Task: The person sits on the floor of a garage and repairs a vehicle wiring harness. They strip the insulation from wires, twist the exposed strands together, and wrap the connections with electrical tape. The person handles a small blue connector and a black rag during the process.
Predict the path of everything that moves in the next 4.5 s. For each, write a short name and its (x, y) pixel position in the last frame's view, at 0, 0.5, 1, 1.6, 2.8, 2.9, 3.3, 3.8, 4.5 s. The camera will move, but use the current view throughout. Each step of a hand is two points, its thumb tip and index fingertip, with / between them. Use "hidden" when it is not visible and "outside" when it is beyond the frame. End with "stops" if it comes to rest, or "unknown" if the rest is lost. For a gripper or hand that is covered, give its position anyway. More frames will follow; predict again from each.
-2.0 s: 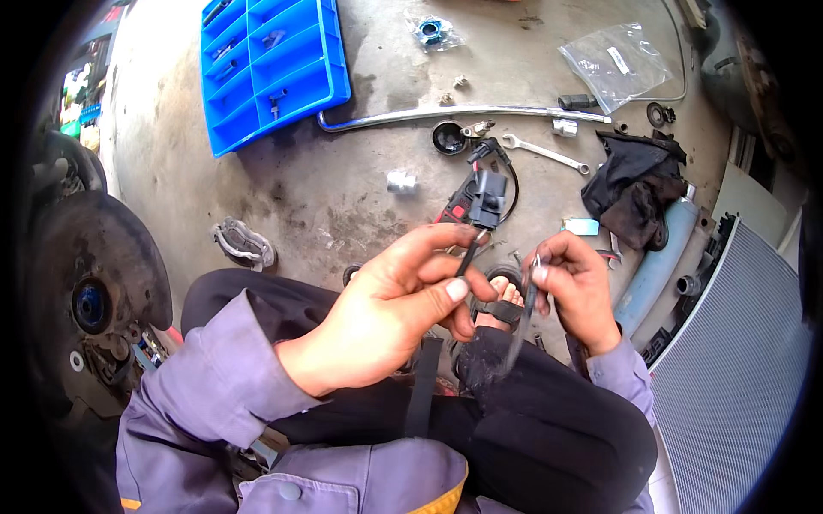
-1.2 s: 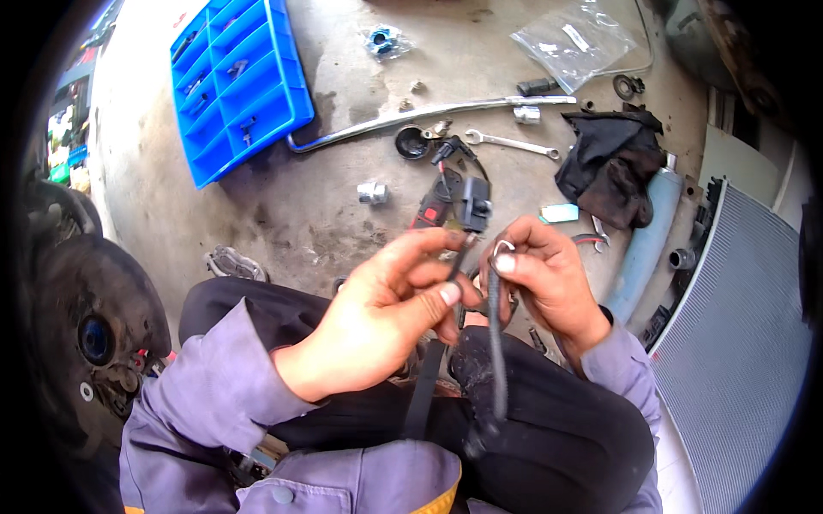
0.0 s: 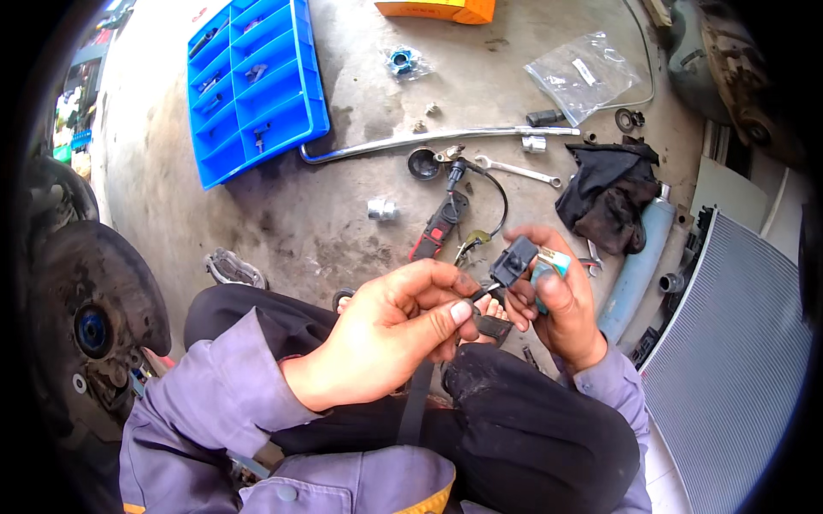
black plastic connector: (513, 261) (495, 244) (497, 255) (490, 255) hidden hidden hidden hidden hidden
black sensor cable: (480, 294) (457, 275) (462, 287) (470, 292) hidden hidden hidden (403, 341) (404, 339)
turquoise lighter: (548, 272) (530, 268) (555, 234) stops
red-handled cutting pliers: (586, 262) (586, 262) (550, 276) (527, 325) (471, 342) (477, 357) (506, 373) (534, 358) (510, 341)
left hand: (466, 307)/(474, 291) (439, 293)/(444, 295) (449, 298)/(463, 272) (460, 299)/(467, 288) (450, 325)/(420, 304) (439, 365)/(413, 343) (415, 373)/(377, 349) (413, 313)/(365, 318) (426, 284)/(395, 328)
right hand: (539, 279)/(512, 244) (512, 273)/(520, 267) (561, 297)/(571, 262) (535, 359)/(520, 317) (500, 359)/(496, 323) (514, 373)/(502, 338) (537, 391)/(529, 364) (539, 370)/(536, 340) (533, 343)/(524, 300)

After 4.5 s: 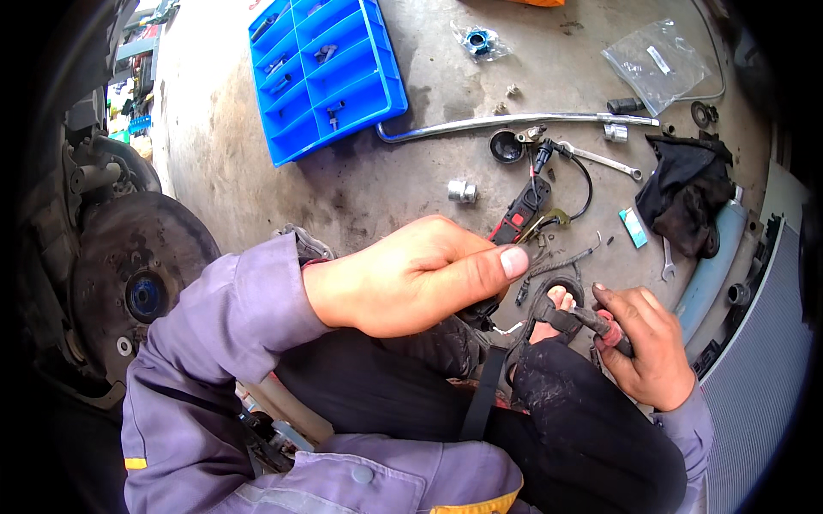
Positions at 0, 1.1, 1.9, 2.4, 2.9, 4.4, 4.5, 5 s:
black sensor cable: (484, 321) (509, 353) (515, 360) (509, 371) (498, 382) (542, 347) (544, 338) (553, 316)
red-handled cutting pliers: (602, 328) (594, 346) (556, 353) (550, 366) (536, 379) (583, 359) (589, 347) (618, 335)
left hand: (515, 262)/(474, 310) (543, 309)/(499, 341) (566, 329)/(494, 345) (549, 350)/(499, 353) (535, 359)/(503, 360) (501, 371)/(522, 353) (508, 364)/(509, 349) (523, 346)/(504, 336)
right hand: (606, 340)/(603, 293) (582, 363)/(574, 321) (586, 359)/(572, 315) (574, 377)/(554, 342) (557, 392)/(537, 364) (571, 379)/(573, 349) (575, 365)/(577, 332) (611, 351)/(620, 342)

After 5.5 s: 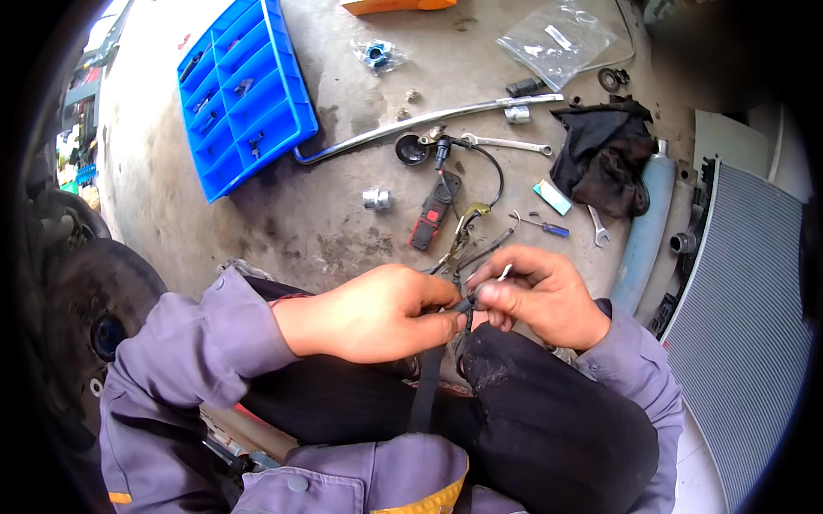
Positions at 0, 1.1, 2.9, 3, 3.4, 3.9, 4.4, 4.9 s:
black sensor cable: (468, 302) (544, 301) (454, 259) (451, 259) (471, 274) (479, 279) (480, 279) (498, 277)
turquoise lighter: (553, 197) (553, 197) (534, 259) (527, 261) (513, 287) (508, 286) (508, 285) (520, 275)
left hand: (455, 330)/(439, 322) (538, 301)/(534, 295) (445, 280)/(451, 267) (445, 281)/(451, 269) (454, 290)/(461, 281) (462, 297)/(467, 287) (468, 300)/(466, 288) (478, 296)/(465, 283)
right hand: (492, 294)/(479, 283) (539, 311)/(538, 307) (538, 264)/(528, 254) (528, 270)/(515, 264) (520, 262)/(489, 296) (513, 256)/(491, 276) (513, 253)/(492, 274) (542, 250)/(513, 264)

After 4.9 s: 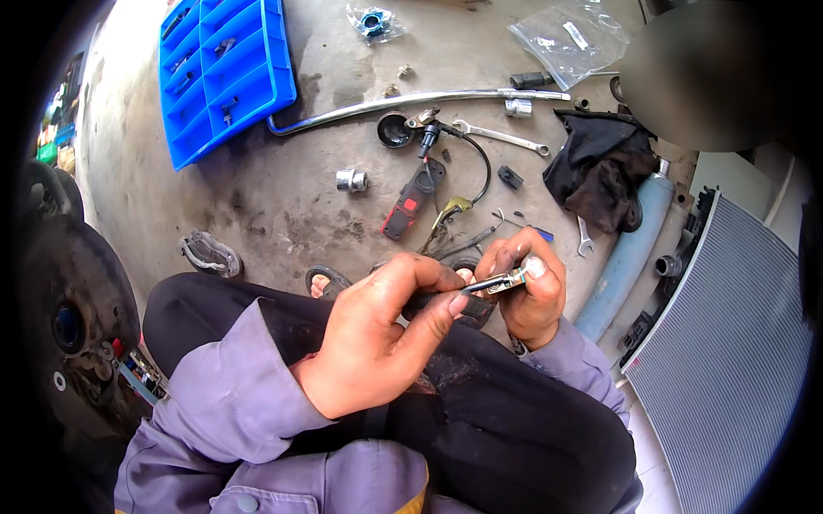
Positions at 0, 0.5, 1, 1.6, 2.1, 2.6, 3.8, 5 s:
black sensor cable: (482, 285) (452, 259) (465, 271) (479, 280) (478, 277) (478, 275) (470, 273) (467, 270)
turquoise lighter: (505, 283) (502, 274) (486, 292) (501, 276) (496, 283) (496, 284) (487, 285) (489, 283)
left hand: (458, 305)/(444, 289) (470, 298)/(463, 266) (476, 295)/(470, 281) (453, 307)/(448, 282) (454, 301)/(446, 280) (455, 297)/(449, 281) (451, 287)/(445, 275) (451, 275)/(457, 282)
right hand: (532, 258)/(496, 266) (531, 231)/(483, 261) (499, 247)/(453, 284) (511, 241)/(482, 263) (518, 237)/(481, 264) (512, 241)/(485, 266) (504, 239)/(475, 266) (497, 237)/(472, 261)

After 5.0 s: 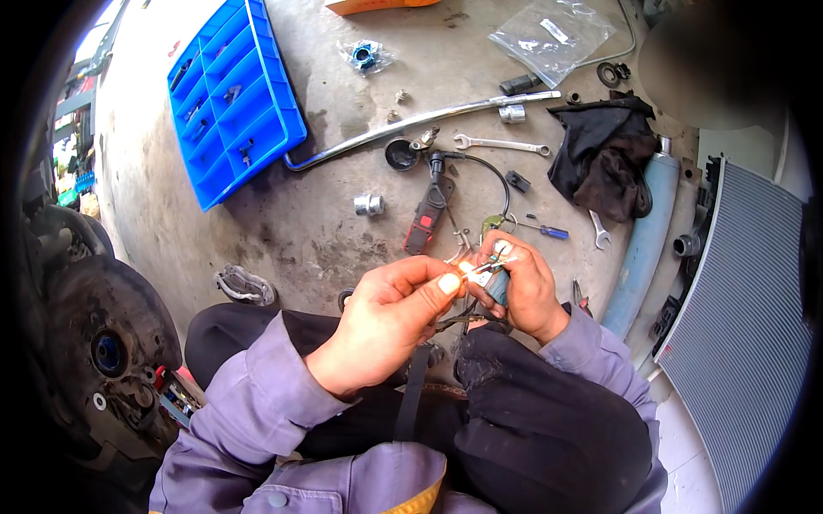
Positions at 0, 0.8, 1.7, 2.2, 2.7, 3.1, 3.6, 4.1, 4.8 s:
black sensor cable: (472, 274) (492, 303) (476, 305) (479, 322) (455, 263) (485, 276) (465, 269) (473, 277) (468, 275)
turquoise lighter: (496, 284) (570, 255) (572, 272) (573, 271) (574, 270) (508, 286) (497, 278) (488, 285) (487, 286)
left hand: (456, 279)/(465, 286) (468, 318)/(464, 310) (450, 325)/(447, 325) (457, 337)/(450, 330) (437, 284)/(436, 291) (461, 300)/(463, 295) (446, 294)/(443, 288) (449, 299)/(447, 290) (448, 294)/(440, 287)
right hand: (501, 240)/(482, 265) (575, 267)/(582, 239) (617, 282)/(615, 274) (567, 298)/(567, 284) (573, 286)/(577, 267) (518, 260)/(489, 283) (466, 295)/(482, 274) (461, 303)/(480, 273) (460, 306)/(470, 271)

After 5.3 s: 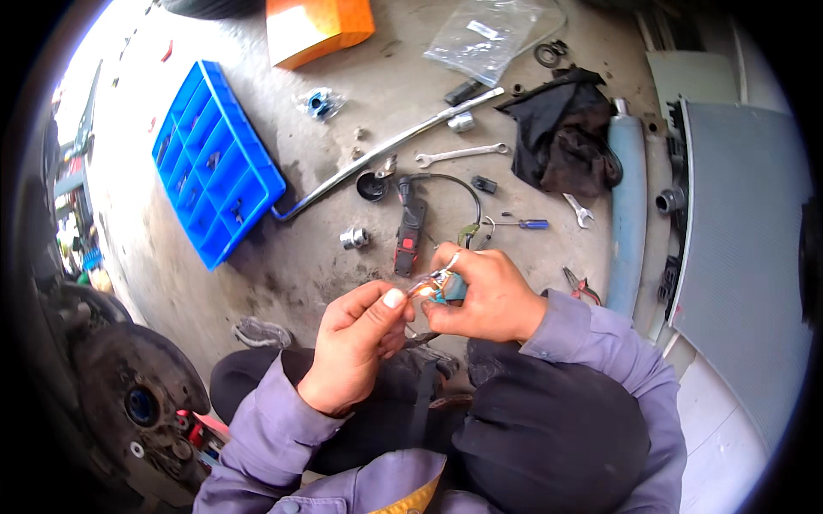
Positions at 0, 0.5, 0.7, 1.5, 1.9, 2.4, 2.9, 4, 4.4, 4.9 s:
black sensor cable: (419, 287) (424, 278) (434, 291) (451, 308) (430, 262) (357, 310) (378, 174) hidden hidden hidden
turquoise lighter: (449, 288) (450, 285) (515, 248) (539, 262) (551, 269) stops
black rag: (562, 134) (562, 134) (562, 134) (562, 134) (562, 134) (562, 134) (562, 134) (562, 134) outside outside
left hand: (398, 290)/(405, 319) (397, 288)/(409, 310) (412, 302)/(418, 318) (428, 321)/(426, 332) (410, 285)/(419, 301) (344, 310)/(357, 326) (344, 162)/(357, 195) unknown
right hand: (428, 309)/(436, 272) (432, 308)/(441, 262) (510, 273)/(514, 234) (528, 250)/(528, 239) (595, 165)/(610, 170) (657, 485)/(636, 456) unknown

